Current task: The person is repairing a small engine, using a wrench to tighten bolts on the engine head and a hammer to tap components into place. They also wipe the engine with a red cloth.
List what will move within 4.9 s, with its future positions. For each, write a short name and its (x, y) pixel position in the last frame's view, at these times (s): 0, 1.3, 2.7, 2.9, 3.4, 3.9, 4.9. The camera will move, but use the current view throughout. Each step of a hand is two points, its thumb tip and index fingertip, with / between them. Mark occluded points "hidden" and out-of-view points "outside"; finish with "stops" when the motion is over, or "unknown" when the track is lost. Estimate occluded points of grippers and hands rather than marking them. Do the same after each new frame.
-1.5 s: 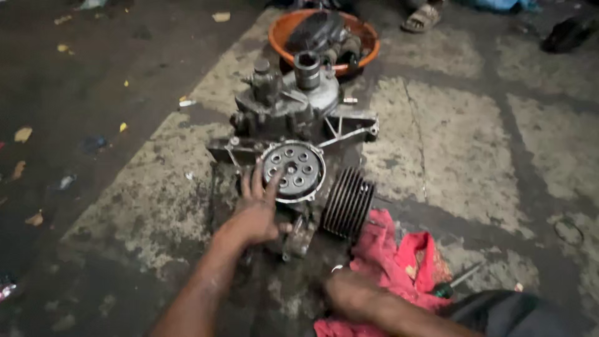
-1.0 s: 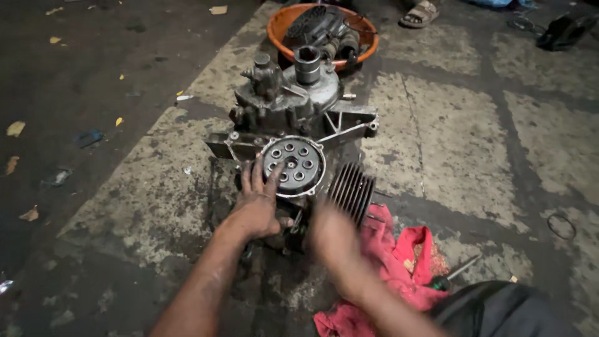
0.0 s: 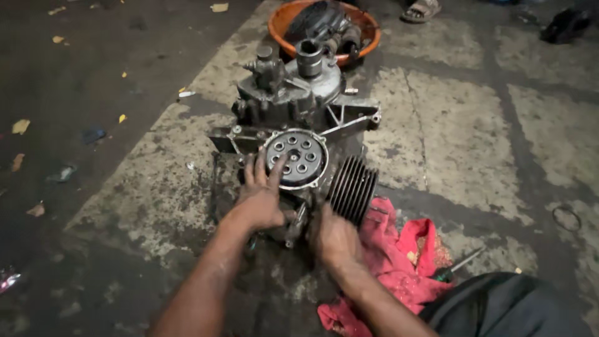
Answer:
flat metal scraper tool: (318, 208) (316, 228) (311, 230) (308, 236) (321, 224) (323, 217) (326, 221)
left hand: (291, 219)/(280, 153) (281, 216)/(278, 154) stops
right hand: (317, 217)/(322, 212) (325, 241)/(329, 239) (312, 247)/(322, 248) (312, 249)/(321, 254) (322, 228)/(322, 225) (331, 227)/(330, 228) (332, 223)/(332, 224)

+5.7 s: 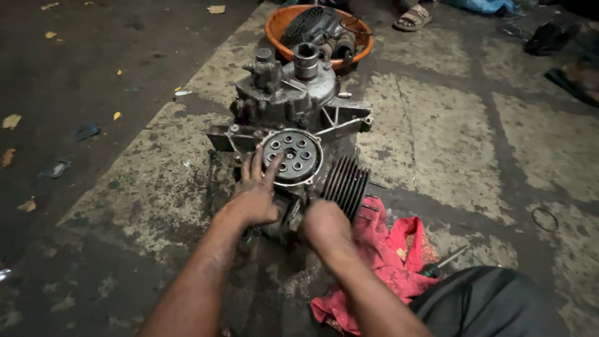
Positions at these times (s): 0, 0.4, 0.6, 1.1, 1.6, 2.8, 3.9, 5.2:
flat metal scraper tool: (307, 203) (321, 223) (311, 215) (313, 208) (328, 191) (325, 206) (311, 196) (308, 206)
right hand: (312, 215)/(313, 213) (324, 225)/(331, 230) (316, 216)/(317, 225) (317, 210)/(319, 209) (328, 206)/(316, 188) (332, 212)/(330, 208) (308, 201)/(314, 201) (312, 201)/(308, 202)

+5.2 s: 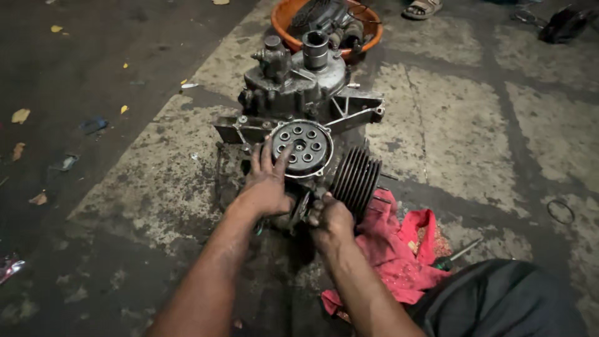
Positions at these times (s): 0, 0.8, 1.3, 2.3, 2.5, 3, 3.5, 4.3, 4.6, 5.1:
flat metal scraper tool: (319, 198) (324, 192) (328, 195) (329, 193) (336, 193) (320, 199) hidden hidden (342, 141) (335, 124)
right hand: (323, 193)/(319, 194) (318, 202)/(319, 199) (330, 204)/(333, 191) (329, 201)/(331, 197) (335, 196)/(341, 193) (328, 207)/(324, 192) (340, 183)/(344, 181) (336, 151)/(344, 156) (348, 149)/(346, 144) (338, 133)/(342, 127)

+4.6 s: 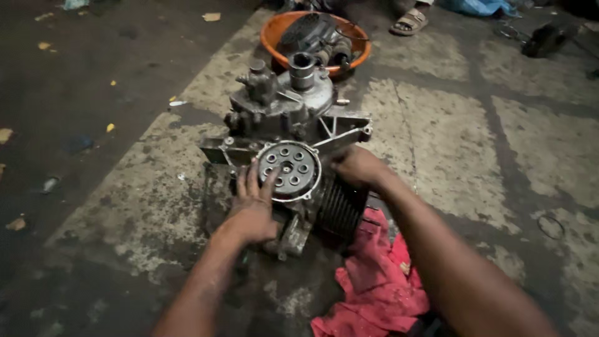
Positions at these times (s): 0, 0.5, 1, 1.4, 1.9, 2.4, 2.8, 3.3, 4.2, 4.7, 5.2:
small metal engine with finned cylinder: (291, 155) (292, 152) (289, 156) (290, 150) (303, 151) (311, 159) (310, 167) (307, 165) stops
flat metal scraper tool: (332, 160) (325, 143) (345, 169) (366, 197) (389, 141) (379, 172) (370, 200) (358, 203) (295, 242) (277, 238) (283, 214)
left hand: (274, 227)/(273, 165) (276, 224)/(274, 163) (271, 227)/(273, 165) (214, 131)/(210, 123) (242, 177)/(227, 168) (272, 242)/(258, 219) (264, 250)/(259, 229) (261, 246)/(257, 223) (260, 245)/(256, 225) (257, 247)/(253, 225) (261, 247)/(254, 230)
right hand: (338, 168)/(337, 162) (328, 152)/(332, 145) (349, 151)/(348, 145) (345, 210)/(341, 190) (382, 141)/(381, 134) (385, 171)/(384, 169) (367, 207)/(370, 200) (352, 207)/(354, 202) (296, 253)/(297, 243) (293, 244)/(288, 231) (283, 228)/(284, 220)

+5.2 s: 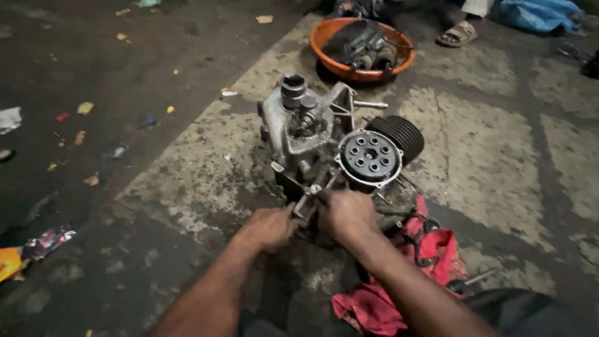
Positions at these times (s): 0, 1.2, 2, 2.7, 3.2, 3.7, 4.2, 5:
flat metal scraper tool: (321, 196) (337, 132) (346, 154) (342, 159) (336, 180) (321, 175) (327, 165) (329, 170)
right hand: (320, 208)/(321, 202) (340, 138)/(344, 134) (348, 154)/(349, 149) (344, 165)/(342, 158) (340, 186)/(338, 178) (332, 198)/(326, 180) (340, 181)/(334, 169) (338, 184)/(335, 176)

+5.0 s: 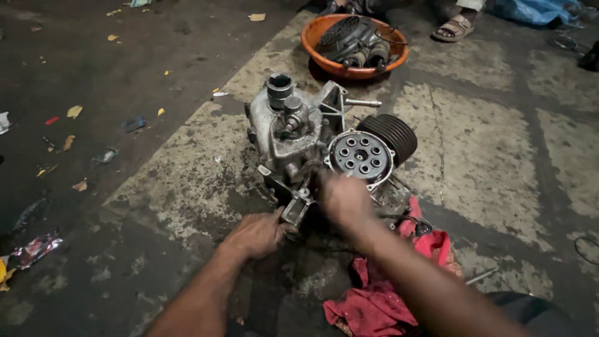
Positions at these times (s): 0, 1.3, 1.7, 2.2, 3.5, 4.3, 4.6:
flat metal scraper tool: (321, 173) (309, 186) (320, 182) (307, 185) (323, 172) (322, 183) (326, 177)
right hand: (330, 187)/(327, 179) (317, 186)/(326, 183) (336, 182)/(329, 184) (312, 186)/(320, 184) (326, 171)/(337, 165) (331, 193)/(333, 178) (338, 194)/(330, 179)

